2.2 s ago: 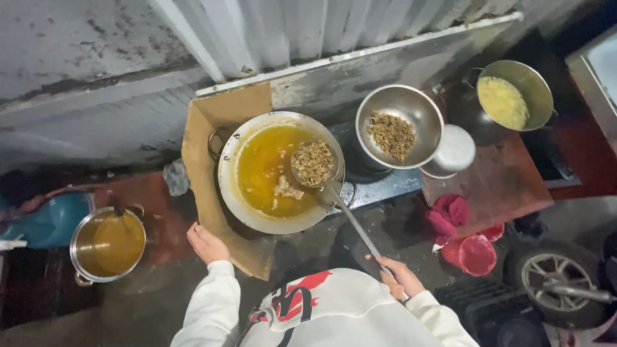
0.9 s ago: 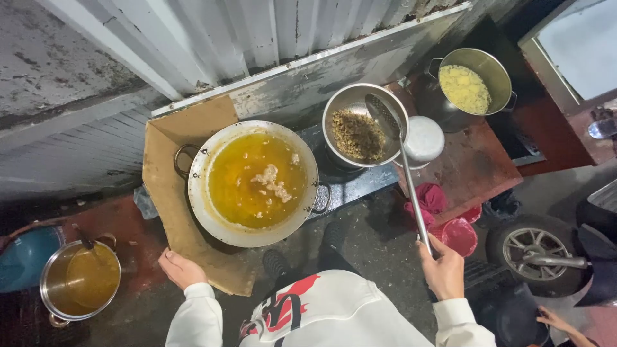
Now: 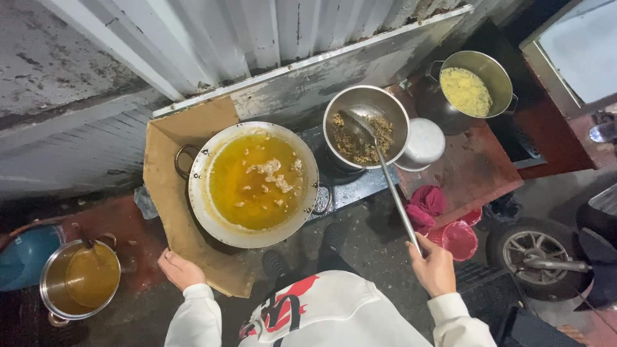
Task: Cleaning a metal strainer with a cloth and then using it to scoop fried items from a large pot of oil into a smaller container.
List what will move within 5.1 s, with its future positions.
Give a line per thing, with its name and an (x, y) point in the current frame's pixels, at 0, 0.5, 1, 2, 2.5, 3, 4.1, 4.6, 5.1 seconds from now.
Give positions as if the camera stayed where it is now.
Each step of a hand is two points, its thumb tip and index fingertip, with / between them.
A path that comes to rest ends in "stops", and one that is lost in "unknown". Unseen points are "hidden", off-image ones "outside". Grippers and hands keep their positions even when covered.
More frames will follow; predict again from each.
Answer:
long-handled metal strainer: (375, 146) (341, 130) (284, 143) (303, 192) (265, 228) (275, 201) (268, 204) (285, 194) (271, 182)
clump of pale fried bits: (272, 174) (272, 174) (272, 174) (272, 174) (260, 173) (269, 168) (254, 182) (273, 177) (258, 165)
right hand: (409, 243)/(414, 231) (383, 246)/(386, 233) (342, 212)/(343, 201) (370, 237)/(365, 239) (336, 253)/(327, 263) (337, 242)/(326, 248) (332, 242)/(321, 249) (347, 234)/(337, 239) (319, 210)/(337, 231)

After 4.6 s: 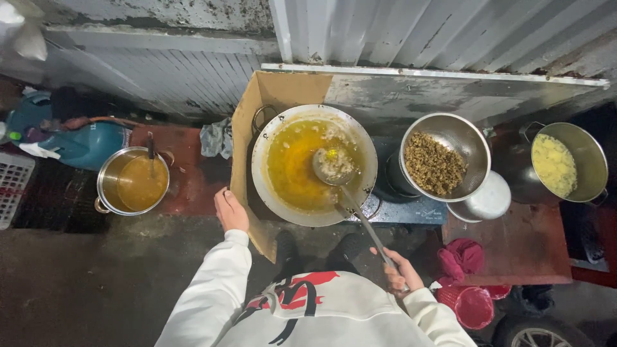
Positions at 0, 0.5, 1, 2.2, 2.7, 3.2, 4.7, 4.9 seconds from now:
long-handled metal strainer: (342, 186) (344, 170) (320, 158) (329, 202) (310, 203) (307, 187) (354, 174) (350, 171)
clump of pale fried bits: (335, 166) (332, 150) (305, 140) (313, 185) (295, 186) (291, 169) (348, 152) (340, 145)
right hand: (387, 249)/(374, 249) (379, 215)/(390, 241) (359, 209)/(361, 222) (390, 265)/(386, 269) (368, 257)/(362, 265) (362, 253)/(349, 255) (390, 258)/(375, 258) (391, 261)/(376, 259)

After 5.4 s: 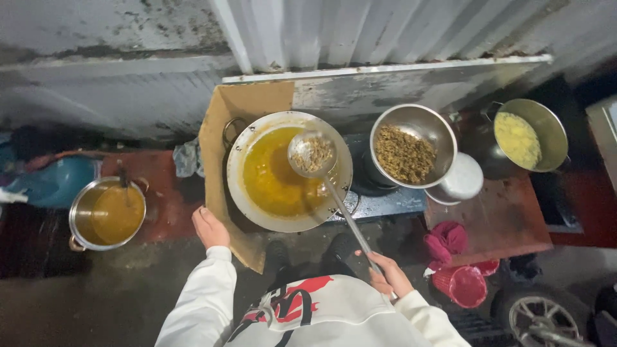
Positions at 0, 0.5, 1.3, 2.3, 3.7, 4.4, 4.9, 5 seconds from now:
long-handled metal strainer: (325, 177) (394, 170) (435, 163) (414, 171) (434, 161) (459, 162) (412, 168) (415, 171)
clump of pale fried bits: (313, 154) (388, 137) hidden hidden hidden hidden hidden hidden
right hand: (370, 254)/(356, 254) (421, 276)/(403, 267) (422, 276)/(428, 270) (425, 279)/(430, 272) (431, 262)/(437, 257) (448, 257)/(457, 253) (426, 278)/(431, 272) (431, 279)/(436, 273)

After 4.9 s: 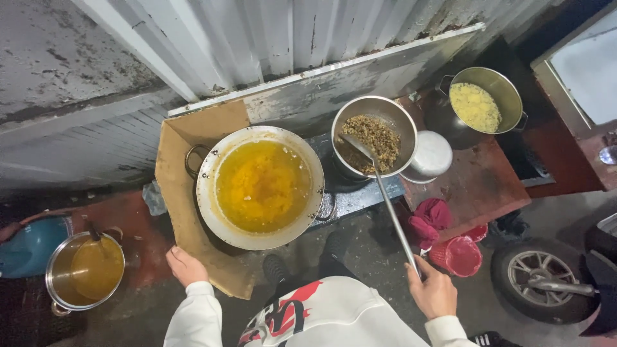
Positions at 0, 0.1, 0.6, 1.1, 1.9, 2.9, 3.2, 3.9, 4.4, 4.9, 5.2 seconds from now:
long-handled metal strainer: (373, 161) (377, 163) (398, 142) (382, 167) (373, 153) (394, 148) (369, 163) (380, 141) (393, 162) (384, 147) (412, 137)
right hand: (407, 266)/(412, 259) (412, 266)/(417, 258) (416, 235)/(423, 228) (425, 280)/(429, 268) (407, 252)/(413, 243) (403, 240)/(410, 233) (398, 264)/(403, 257) (399, 233)/(401, 230) (428, 267)/(430, 259) (408, 241)/(415, 234) (420, 237)/(428, 230)

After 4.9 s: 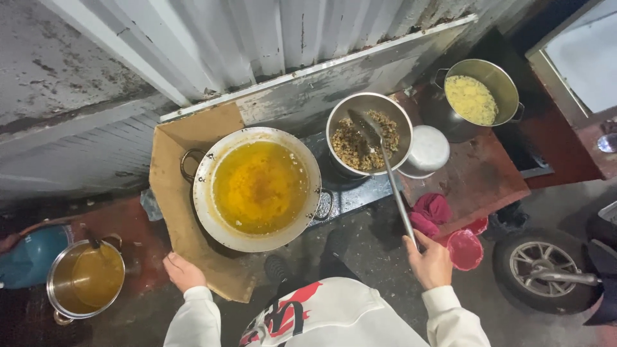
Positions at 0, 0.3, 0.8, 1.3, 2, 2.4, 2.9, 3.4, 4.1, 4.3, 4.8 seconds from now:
long-handled metal strainer: (380, 144) (408, 133) (374, 159) (374, 163) (386, 148) (386, 152) (391, 150) (378, 159) (386, 150) (390, 149) (394, 150)
right hand: (407, 238)/(414, 230) (419, 234)/(427, 226) (407, 257)/(414, 248) (404, 253)/(405, 248) (410, 251)/(416, 242) (416, 257)/(423, 248) (418, 250)/(426, 242) (413, 251)/(420, 245) (414, 250)/(420, 244) (417, 248)/(425, 240) (416, 243)/(422, 238)

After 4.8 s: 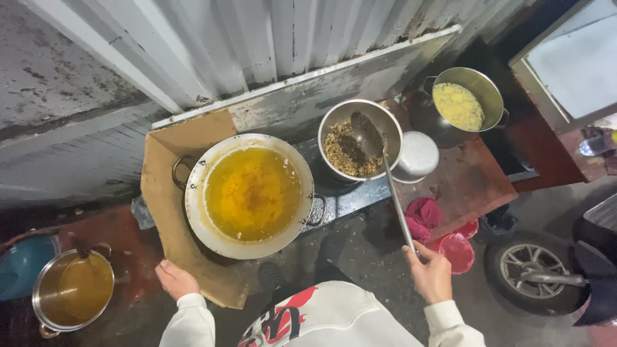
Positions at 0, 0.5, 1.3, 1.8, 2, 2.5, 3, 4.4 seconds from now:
long-handled metal strainer: (382, 156) (372, 160) (377, 153) (378, 150) (384, 157) (391, 148) (371, 153) (390, 155)
right hand: (406, 248)/(411, 242) (400, 250)/(407, 244) (400, 250)/(407, 241) (401, 249)/(407, 241) (405, 247)/(413, 240) (410, 244)/(416, 237) (396, 245)/(402, 238) (401, 265)/(407, 282)

